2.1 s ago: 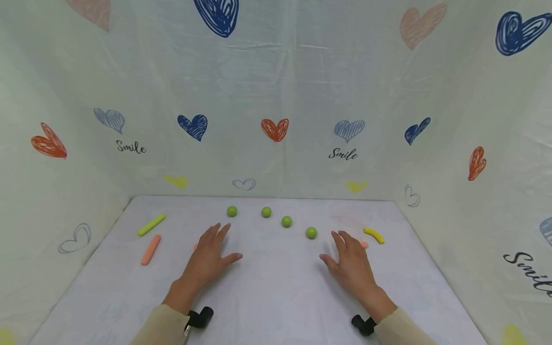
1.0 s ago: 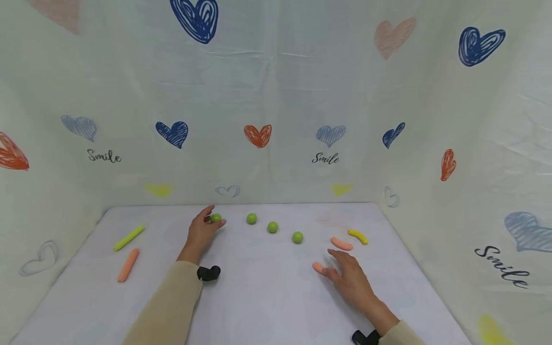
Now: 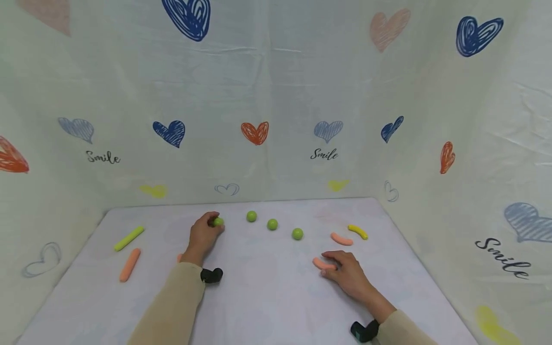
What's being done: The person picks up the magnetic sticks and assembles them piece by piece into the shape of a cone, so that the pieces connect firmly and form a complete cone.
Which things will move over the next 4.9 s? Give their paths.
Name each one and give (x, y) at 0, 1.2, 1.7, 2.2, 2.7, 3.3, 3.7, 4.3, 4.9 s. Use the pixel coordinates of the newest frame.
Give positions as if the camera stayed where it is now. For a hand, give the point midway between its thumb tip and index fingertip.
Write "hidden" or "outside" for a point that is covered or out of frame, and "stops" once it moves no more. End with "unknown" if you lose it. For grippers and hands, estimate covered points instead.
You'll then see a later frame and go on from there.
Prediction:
green magnetic ball: (218, 222) (227, 233) (228, 237) (244, 249) (255, 257) (257, 259) (259, 259) (266, 261) (266, 263)
curved pink magnetic stick: (323, 265) (313, 258) (313, 259) (306, 259) (283, 259) (273, 259) (272, 260) (259, 280) (259, 276)
left hand: (216, 222) (224, 236) (228, 240) (242, 252) (253, 260) (257, 261) (257, 261) (259, 264) (258, 277)
right hand: (320, 265) (308, 261) (311, 264) (302, 263) (277, 262) (270, 263) (269, 266) (264, 280) (274, 280)

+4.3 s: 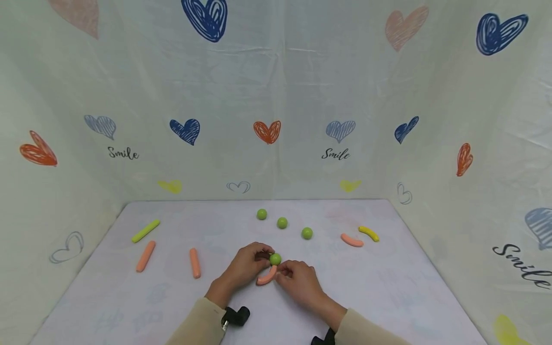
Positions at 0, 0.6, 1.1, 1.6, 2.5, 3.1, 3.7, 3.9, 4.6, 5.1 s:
curved pink magnetic stick: (352, 241) (352, 241) (352, 241) (348, 240) (338, 244) stops
left hand: (269, 261) (267, 274) (262, 279) stops
right hand: (273, 277) (283, 277) (319, 258) (343, 243) (338, 244) (336, 242) (335, 242) (334, 242) (332, 243) (340, 237)

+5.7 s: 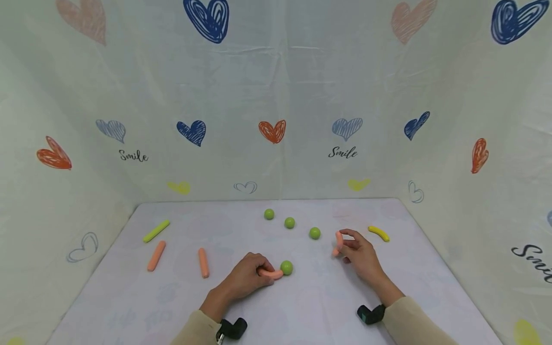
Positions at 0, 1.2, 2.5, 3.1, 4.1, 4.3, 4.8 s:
green magnetic ball: (286, 267) (289, 272) (295, 274) stops
curved pink magnetic stick: (272, 274) (273, 278) (285, 286) (289, 288) (290, 293) stops
curved pink magnetic stick: (339, 244) (299, 255) (292, 256) stops
left hand: (271, 280) (273, 284) (282, 293) (286, 296) (261, 219) (263, 215) (267, 213)
right hand: (338, 240) (297, 254) (294, 259) (290, 272) stops

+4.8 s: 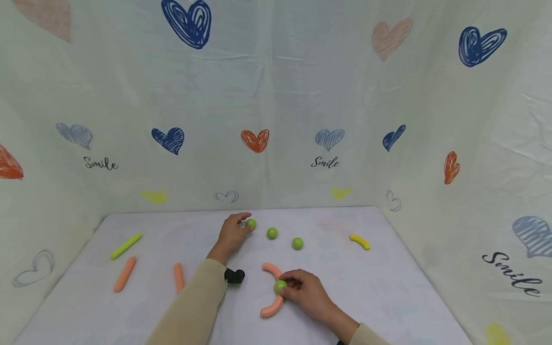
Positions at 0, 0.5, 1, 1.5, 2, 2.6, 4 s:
green magnetic ball: (280, 287) (280, 287) (279, 287) (280, 287) (280, 287) (281, 290) (273, 301)
green magnetic ball: (251, 224) (250, 226) (250, 231) (254, 257) (258, 266) (262, 264) (274, 268)
curved pink magnetic stick: (273, 309) (273, 309) (273, 308) (273, 309) (274, 310) (270, 310) (260, 309)
curved pink magnetic stick: (273, 269) (272, 269) (272, 269) (273, 269) (274, 269) (276, 271) (281, 280)
left hand: (248, 223) (248, 227) (248, 233) (252, 260) (255, 268) (260, 268) (259, 317)
right hand: (276, 289) (275, 289) (275, 289) (276, 289) (276, 289) (277, 293) (275, 305)

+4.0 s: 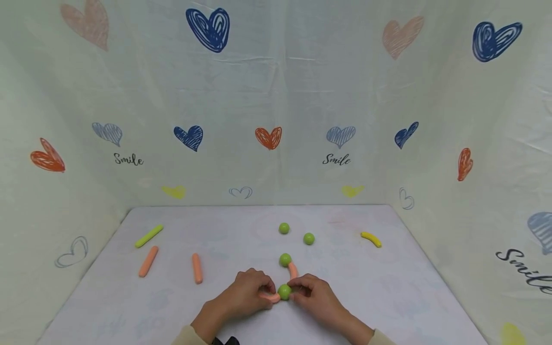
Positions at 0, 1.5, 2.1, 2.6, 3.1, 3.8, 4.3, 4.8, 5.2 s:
green magnetic ball: (285, 260) (297, 277) stops
curved pink magnetic stick: (272, 298) (256, 260) stops
curved pink magnetic stick: (292, 271) (286, 287) stops
curved yellow magnetic stick: (372, 238) (372, 238) (372, 238) (372, 238) (372, 238) (368, 236) (366, 235) (358, 239) (358, 238)
left hand: (271, 305) (288, 293) stops
right hand: (286, 295) (294, 276) (294, 281) (293, 282) (296, 277) (355, 232) (371, 232) (360, 238) (357, 238)

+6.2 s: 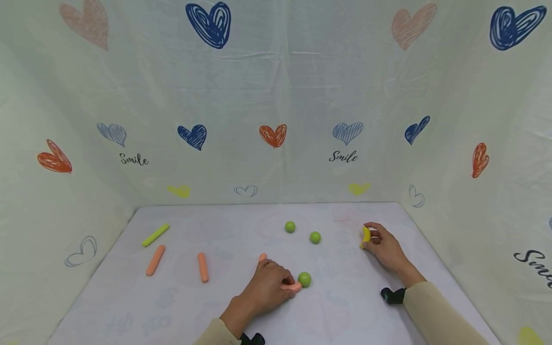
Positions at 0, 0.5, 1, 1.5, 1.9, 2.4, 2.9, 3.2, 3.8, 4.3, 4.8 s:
curved pink magnetic stick: (262, 257) (262, 257) (262, 257) (264, 258) (266, 260) (267, 263) (266, 264) (266, 263) (267, 262) (267, 268) (268, 274)
curved pink magnetic stick: (292, 287) (292, 287) (292, 286) (294, 289) (296, 291) (298, 292) (298, 293) (299, 294) (302, 294) (295, 296) (295, 296)
curved yellow magnetic stick: (367, 236) (358, 238) (337, 248) (318, 260) (312, 264) (307, 266) stops
left hand: (293, 294) (293, 294) (293, 294) (297, 295) (298, 297) (300, 300) (300, 299) (300, 300) (299, 295) (285, 274) (268, 255)
right hand: (364, 237) (357, 236) (335, 246) (315, 259) (310, 263) (308, 268) (309, 271) (305, 282) (305, 286) stops

